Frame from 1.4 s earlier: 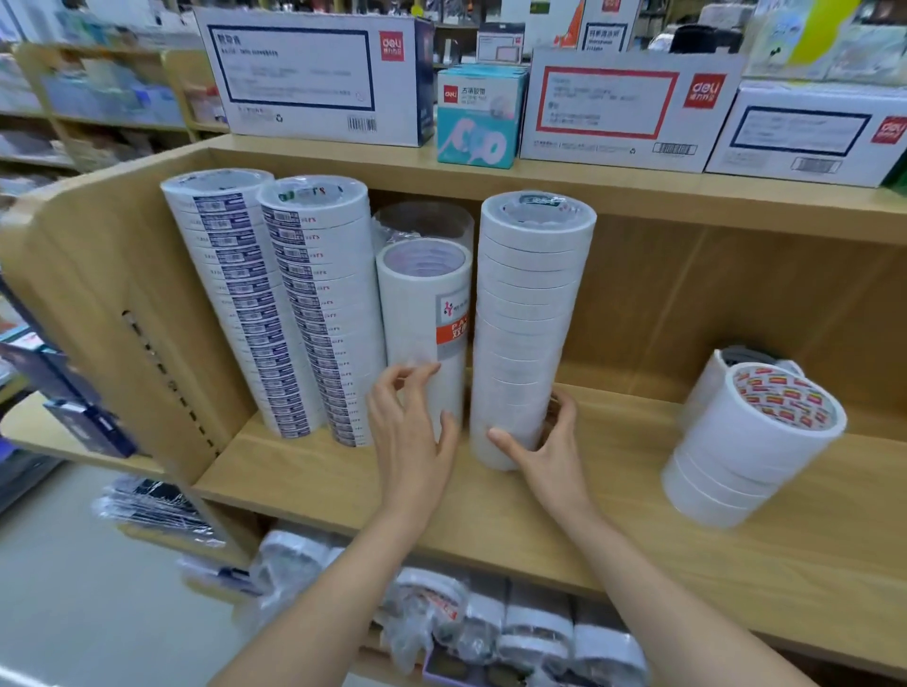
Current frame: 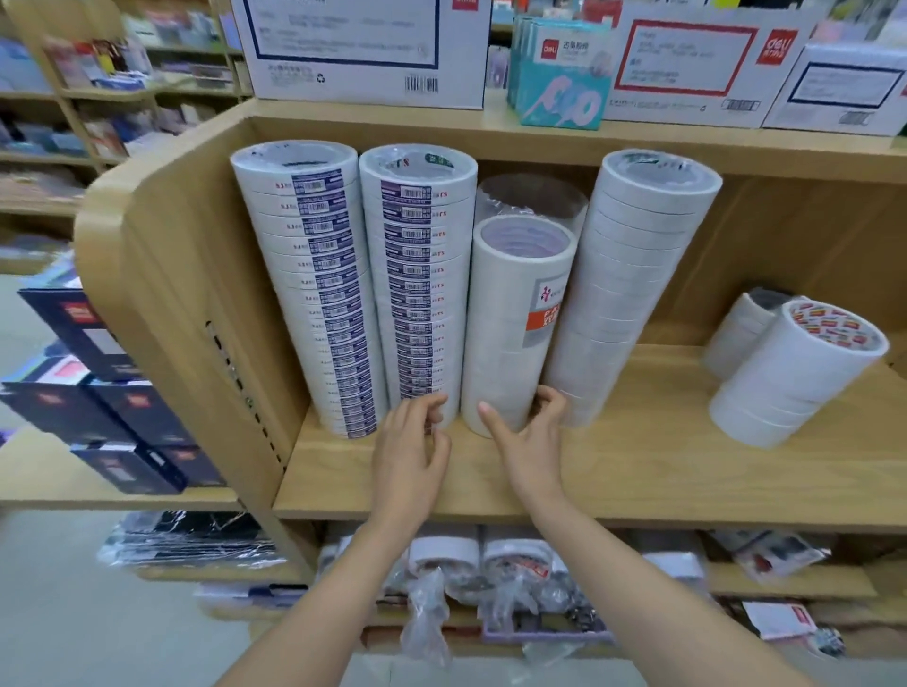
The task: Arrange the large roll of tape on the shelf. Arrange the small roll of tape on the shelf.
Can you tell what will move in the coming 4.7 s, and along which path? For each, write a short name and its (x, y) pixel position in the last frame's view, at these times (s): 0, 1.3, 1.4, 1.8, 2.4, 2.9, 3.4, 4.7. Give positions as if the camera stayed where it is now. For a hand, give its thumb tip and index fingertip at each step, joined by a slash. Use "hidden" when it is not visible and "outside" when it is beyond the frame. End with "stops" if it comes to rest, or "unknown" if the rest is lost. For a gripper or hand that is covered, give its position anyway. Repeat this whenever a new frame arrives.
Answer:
left hand: (438, 427)/(444, 397) (839, 530)/(820, 507) outside outside outside outside outside outside
right hand: (478, 406)/(532, 389) outside/(892, 525) outside outside outside outside outside outside

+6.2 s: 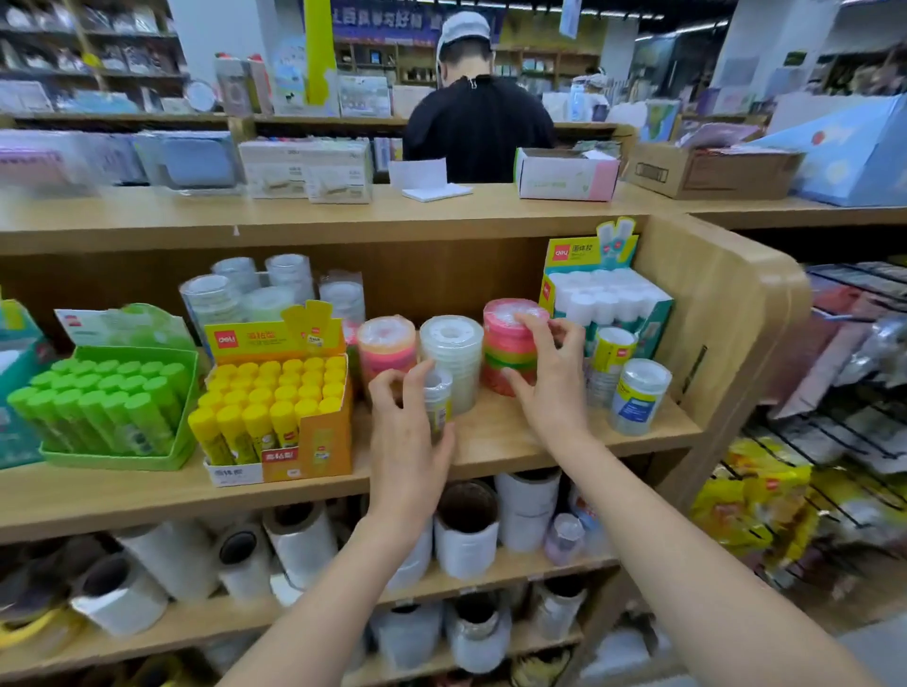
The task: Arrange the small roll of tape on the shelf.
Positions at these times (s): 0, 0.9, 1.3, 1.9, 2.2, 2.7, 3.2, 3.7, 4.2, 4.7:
small teal box of white glue sticks: (14, 390) (14, 390) (14, 390) (14, 390) (14, 390) (14, 390) (14, 390) outside outside outside
neon tape stack with pink top: (512, 344) (507, 336) (506, 326) (508, 317) (508, 317) (508, 317) (508, 317) hidden hidden hidden
short narrow stack of clear tape: (437, 399) (428, 387) (431, 367) (435, 361) (435, 361) (435, 361) (435, 361) hidden hidden hidden
left hand: (447, 425)/(431, 363) (453, 401)/(397, 352) (453, 377)/(392, 332) (437, 400)/(415, 346) (319, 445)/(291, 408) (216, 466)/(196, 410) outside outside outside outside
right hand: (508, 370)/(524, 316) (472, 373)/(494, 321) (472, 359)/(493, 306) (469, 344)/(480, 304) (376, 415)/(379, 359) (315, 431)/(340, 363) outside outside outside outside

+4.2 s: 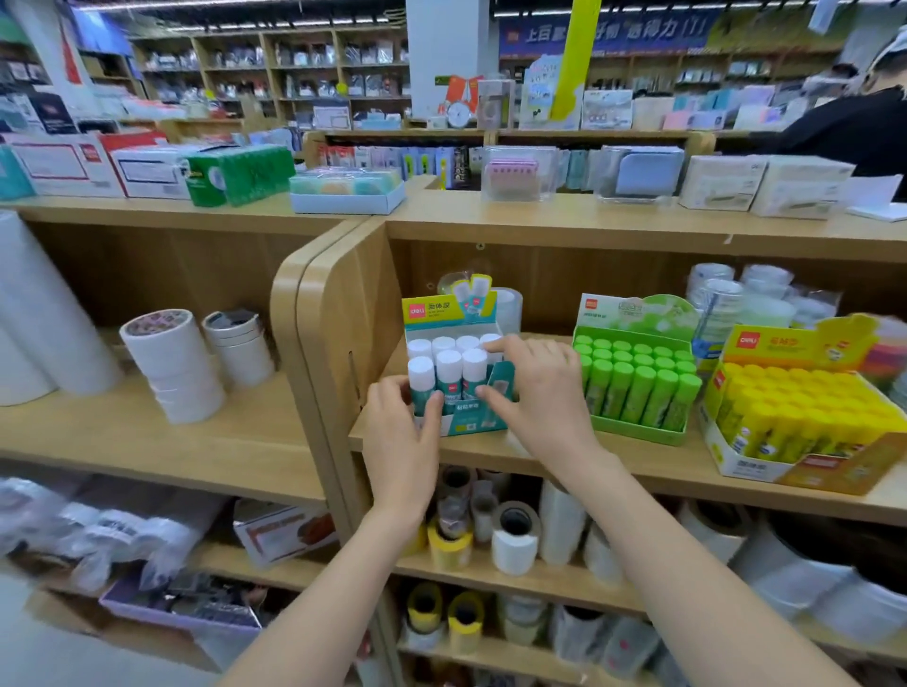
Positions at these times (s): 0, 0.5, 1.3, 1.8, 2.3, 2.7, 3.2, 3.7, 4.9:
small teal box of white glue sticks: (456, 371) (421, 374) (417, 358) (442, 361) stops
clear tape stack with blue and yellow label: (506, 312) (506, 312) (501, 323) (523, 309) (426, 321) (411, 327) (416, 320) (419, 347) outside
neon tape stack with yellow-green top: (453, 286) (453, 286) (453, 286) (453, 286) (453, 286) (464, 306) (459, 313) (495, 281) outside
left hand: (436, 388)/(420, 382) (452, 424)/(413, 350) (452, 390)/(413, 343) (536, 345)/(485, 296) (458, 341)/(385, 312) (441, 352)/(376, 322) (441, 345)/(377, 317) (451, 370)/(383, 332) outside
right hand: (478, 388)/(490, 351) (486, 336)/(490, 308) (483, 320)/(495, 286) (509, 296)/(512, 264) (483, 311)/(486, 289) (453, 312)/(464, 275) (447, 315)/(456, 294) (479, 278)/(497, 246) outside

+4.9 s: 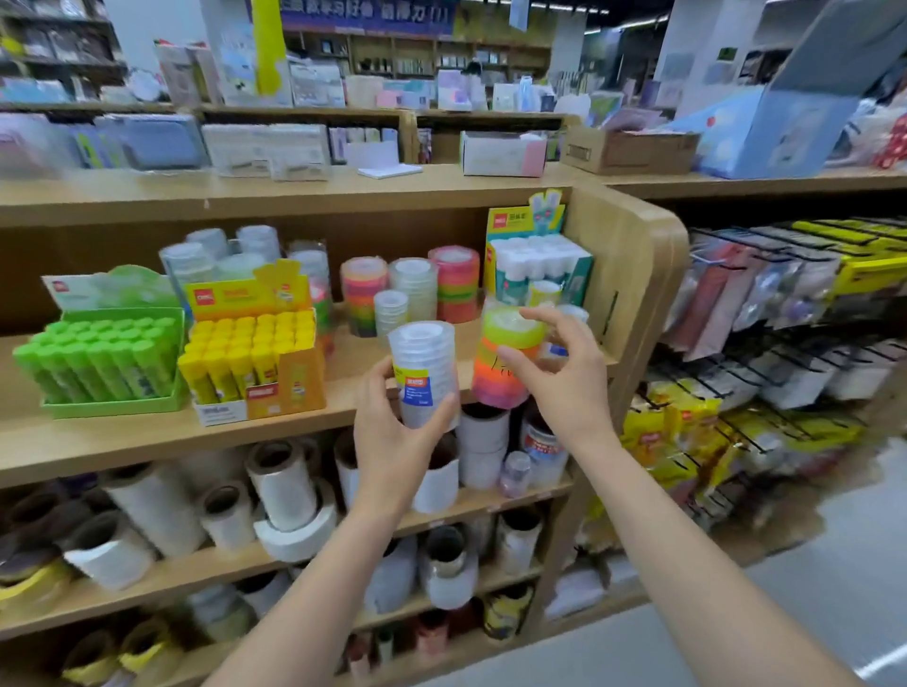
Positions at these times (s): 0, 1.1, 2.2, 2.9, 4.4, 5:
yellow box of glue sticks: (252, 354) (252, 354) (252, 354) (252, 354) (252, 354) (138, 374)
clear tape stack with blue and yellow label: (424, 373) (426, 333) stops
neon tape stack with yellow-green top: (506, 354) (479, 330) stops
left hand: (454, 396)/(407, 359) (364, 385)/(360, 369) outside outside (157, 412)/(143, 345) (87, 410)/(68, 375)
right hand: (500, 346)/(520, 313) (416, 337)/(417, 306) outside outside (216, 350)/(238, 316) (131, 411)/(171, 349)

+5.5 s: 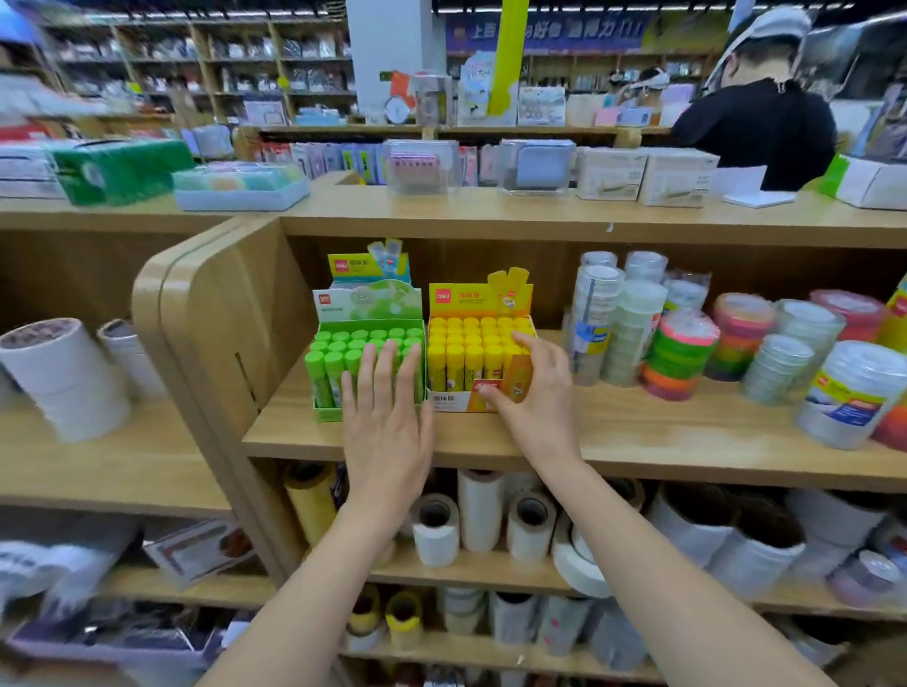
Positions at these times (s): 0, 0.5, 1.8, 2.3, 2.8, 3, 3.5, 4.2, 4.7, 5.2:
yellow box of glue sticks: (479, 354) (456, 345) (418, 341) stops
left hand: (423, 400)/(408, 350) (427, 394)/(404, 346) (871, 376)/(852, 348) outside outside outside outside outside outside/(904, 287) outside/(906, 291)
right hand: (478, 386)/(513, 332) (464, 375)/(502, 320) outside outside outside outside outside outside outside outside

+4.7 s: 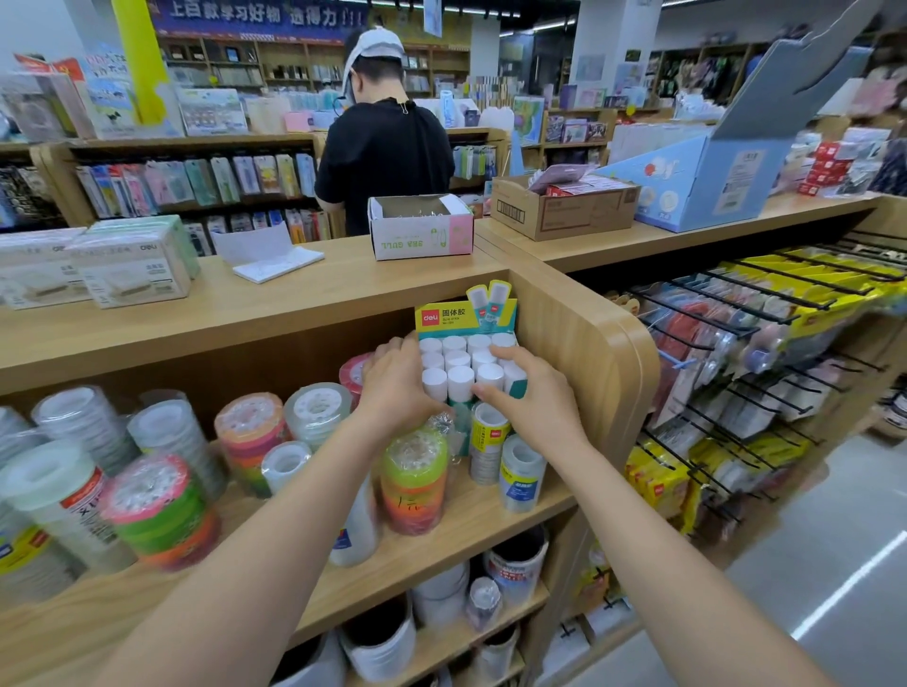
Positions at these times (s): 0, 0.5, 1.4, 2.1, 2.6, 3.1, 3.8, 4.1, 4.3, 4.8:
large teal box of white glue sticks: (468, 364) (472, 370) (491, 325) (336, 298) outside outside outside stops
left hand: (456, 409)/(423, 337) (460, 411)/(422, 344) (474, 375)/(440, 279) (314, 354)/(220, 238) outside outside outside outside outside (267, 549)/(174, 503)
right hand: (473, 385)/(492, 349) (490, 388)/(501, 356) (510, 348)/(525, 318) (359, 316)/(377, 269) outside outside outside outside outside (342, 545)/(367, 471)

